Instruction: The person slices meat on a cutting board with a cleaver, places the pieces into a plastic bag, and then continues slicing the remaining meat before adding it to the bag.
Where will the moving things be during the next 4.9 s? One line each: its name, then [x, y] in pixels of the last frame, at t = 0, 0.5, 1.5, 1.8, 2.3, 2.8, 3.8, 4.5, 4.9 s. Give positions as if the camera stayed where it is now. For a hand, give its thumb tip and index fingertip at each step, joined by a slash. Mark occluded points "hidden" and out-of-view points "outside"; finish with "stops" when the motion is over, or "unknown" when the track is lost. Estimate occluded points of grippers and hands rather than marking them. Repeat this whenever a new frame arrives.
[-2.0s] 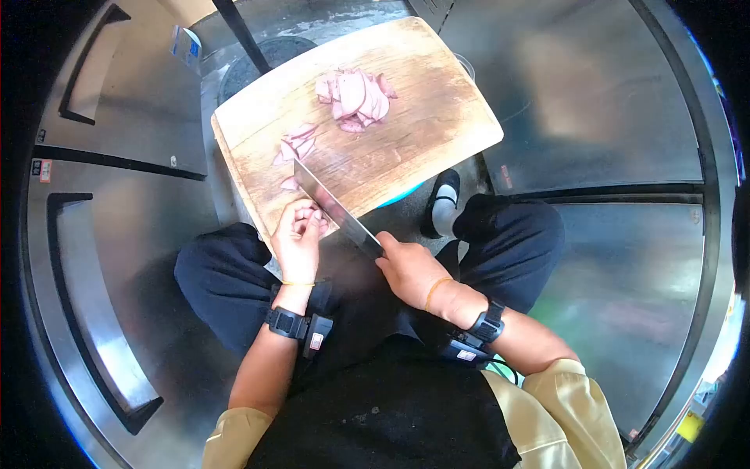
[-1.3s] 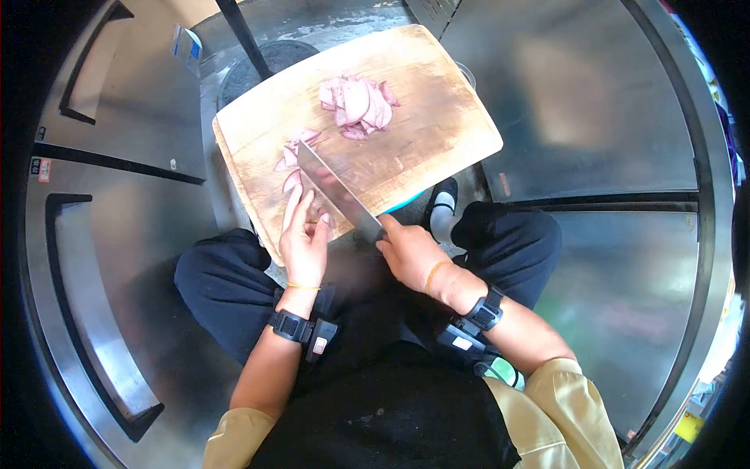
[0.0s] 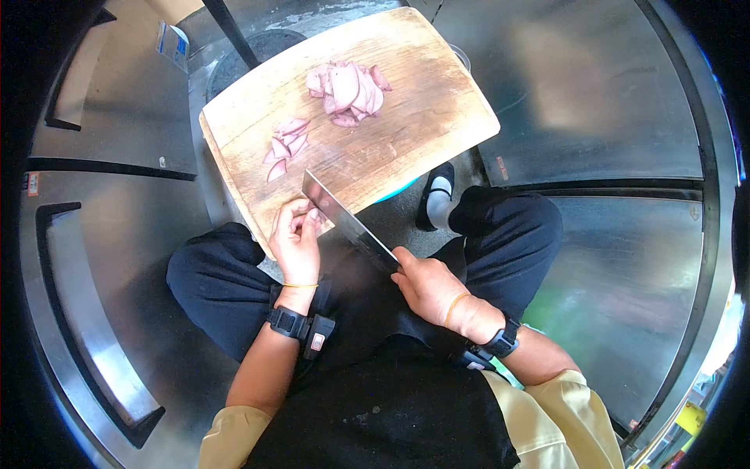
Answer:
cleaver with wooden handle: [359, 231] [361, 233] [357, 235] [353, 233] [347, 228] [339, 220] [403, 195] [266, 171] [202, 154]
small piece of pink meat: [311, 218] [309, 219] [310, 219] [309, 219] [308, 217] [307, 216] [262, 174] hidden hidden
left hand: [314, 214]/[309, 205] [313, 212]/[309, 204] [312, 211]/[309, 209] [311, 211]/[308, 210] [312, 212]/[307, 210] [311, 211]/[307, 207] [272, 165]/[265, 162] [285, 210]/[297, 164] [198, 145]/[203, 129]
right hand: [395, 276]/[399, 262] [397, 281]/[400, 262] [397, 278]/[398, 263] [392, 277]/[394, 259] [392, 274]/[389, 260] [381, 262]/[381, 247] [423, 253]/[417, 225] [351, 256]/[329, 194] [275, 226]/[257, 197]

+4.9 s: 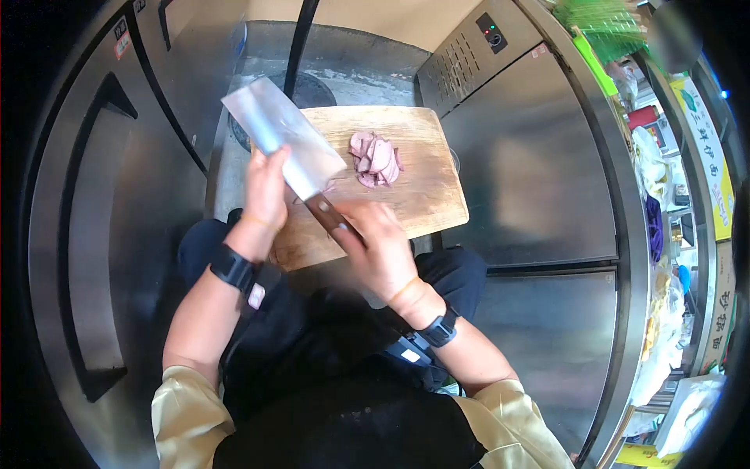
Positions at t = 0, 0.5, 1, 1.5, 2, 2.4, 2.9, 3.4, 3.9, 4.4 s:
cleaver with wooden handle: [298, 155] [278, 142] [283, 138] [281, 135] [271, 137] [266, 135] [271, 135] [330, 138] [429, 174] [423, 166]
small heap of cut meat pieces: [316, 182] [316, 182] [316, 182] [316, 182] [317, 183] [306, 160] [308, 160] stops
left hand: [285, 145]/[286, 136] [261, 121]/[264, 123] [262, 115]/[265, 117] [258, 114]/[261, 118] [248, 113]/[248, 116] [242, 113]/[245, 116] [249, 115]/[251, 117] [317, 122]/[322, 114] [343, 311]/[359, 307] [329, 201]/[321, 198]
right hand: [344, 229]/[345, 205] [331, 229]/[332, 217] [325, 195]/[331, 181] [333, 171]/[333, 171] [315, 204]/[331, 157] [306, 171]/[316, 138] [313, 167]/[323, 144] [326, 196]/[339, 176] [428, 209]/[434, 208] [418, 195]/[420, 187]

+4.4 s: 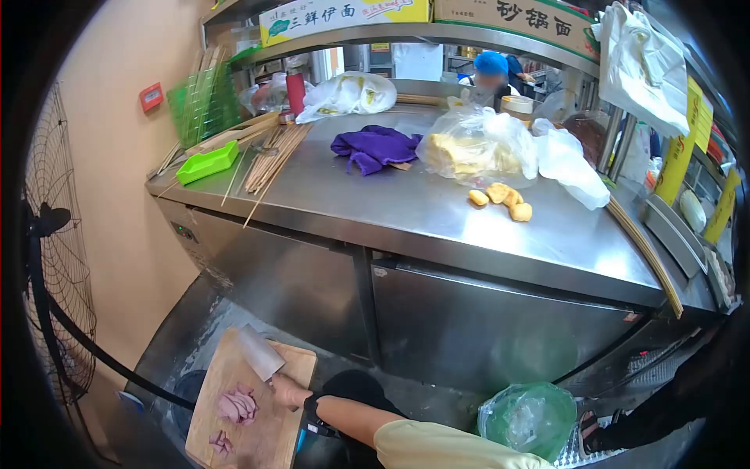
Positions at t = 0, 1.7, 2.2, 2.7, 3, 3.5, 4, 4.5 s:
white plastic bag with yellow label: [571, 164] hidden hidden [556, 82] [265, 405] [258, 448] [253, 468] outside

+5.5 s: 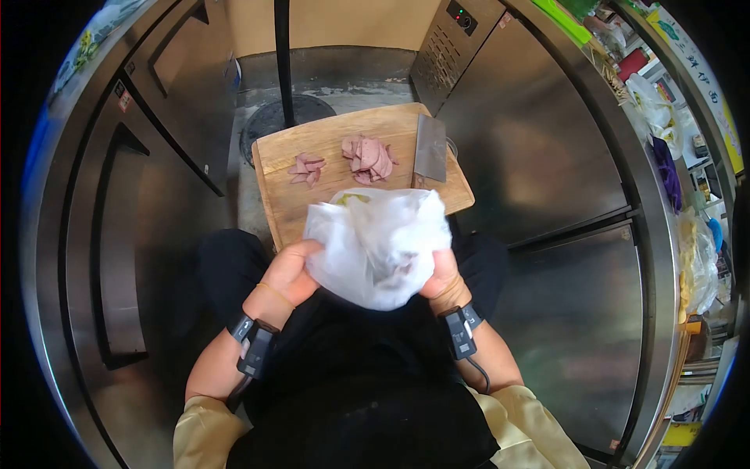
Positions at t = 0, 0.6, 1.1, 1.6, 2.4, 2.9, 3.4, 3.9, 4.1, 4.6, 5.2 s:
white plastic bag with yellow label: [377, 246] [356, 224] [391, 213] [380, 229] [367, 244] [354, 270] [342, 250] [301, 233] [302, 234] [292, 235] [289, 232]
left hand: [323, 239]/[335, 229] [257, 213]/[284, 196] [299, 211]/[271, 176] [322, 229]/[326, 208] [294, 249]/[300, 213] [345, 258]/[346, 236] [279, 245]/[275, 226] [244, 215]/[253, 196] [245, 224]/[256, 217] [246, 226]/[254, 216] [246, 212]/[252, 206]
right hand: [428, 216]/[396, 210] [457, 258]/[495, 198] [441, 208]/[415, 193] [430, 238]/[421, 219] [457, 216]/[461, 206] [361, 273]/[364, 249] [402, 233]/[401, 227] [348, 231]/[355, 216] [326, 181]/[333, 154] [296, 182]/[293, 164] [305, 158]/[303, 145]

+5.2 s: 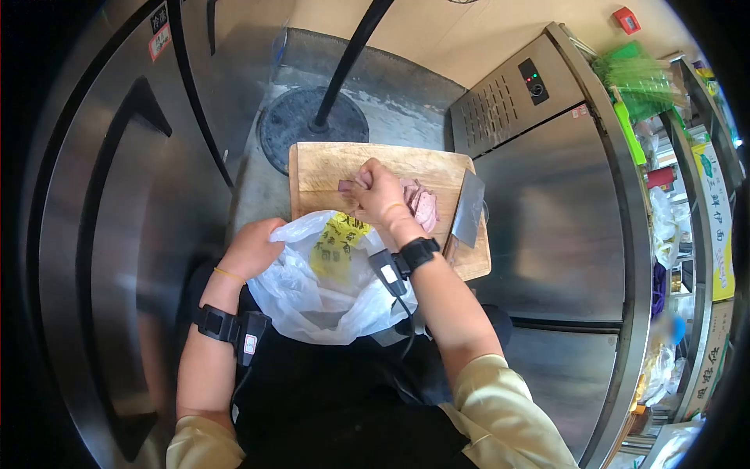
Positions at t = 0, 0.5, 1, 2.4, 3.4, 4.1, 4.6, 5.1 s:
white plastic bag with yellow label: [329, 279] [330, 280] [327, 280] [327, 279] [326, 277] [327, 278] [327, 279] [338, 198]
small heap of cut meat pieces: [361, 185] [326, 268] [326, 268] [326, 268] [326, 268] [326, 268] [326, 268] [343, 190]
thin sliver of meat: hidden hidden hidden [333, 202] [333, 202] [358, 200] hidden hidden
left hand: [281, 241]/[286, 234] [281, 243]/[286, 233] [280, 239]/[286, 226] [282, 236]/[289, 226] [282, 238]/[288, 228] [286, 234]/[289, 223] [285, 244]/[283, 215] [293, 178]/[296, 164]
right hand: [359, 193]/[361, 178] [355, 212]/[357, 200] [349, 207]/[355, 198] [344, 240]/[342, 230] [341, 209]/[335, 202] [357, 211]/[361, 207] [391, 304]/[401, 262] [392, 167]/[395, 140]

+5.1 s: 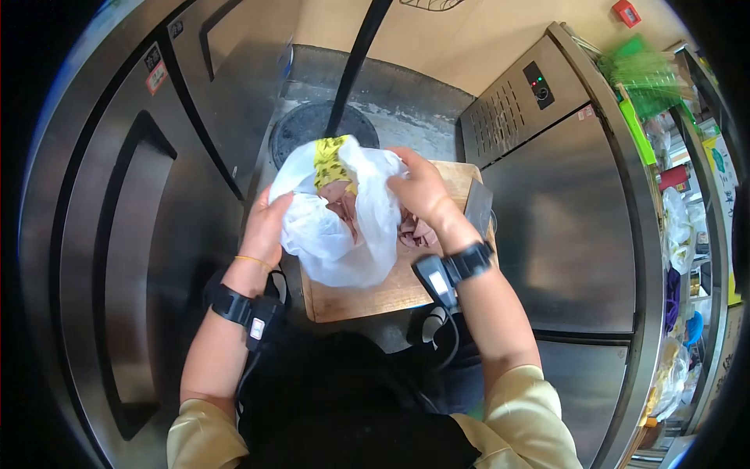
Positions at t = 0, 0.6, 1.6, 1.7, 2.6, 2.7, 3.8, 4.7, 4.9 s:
cleaver with wooden handle: [477, 216] [477, 216] [478, 230] [480, 229] [432, 304] [426, 309] [412, 319] stops
white plastic bag with yellow label: [336, 211] [353, 209] stops
broad slice of pink meat: hidden hidden [426, 211] [433, 210] [387, 285] [387, 287] [385, 288] [390, 280] [391, 281]
left hand: [291, 193]/[296, 180] [292, 201]/[268, 164] [427, 223]/[419, 202] [435, 223]/[430, 201] [381, 299]/[385, 279] [381, 301]/[386, 282] [381, 301]/[383, 281] stops
right hand: [387, 180]/[390, 153] [450, 237]/[458, 214] [466, 266]/[483, 246] [468, 262]/[486, 245] [446, 350]/[450, 350] [438, 354]/[443, 355] [430, 359]/[431, 348] [437, 361]/[436, 347] [439, 360]/[438, 345]

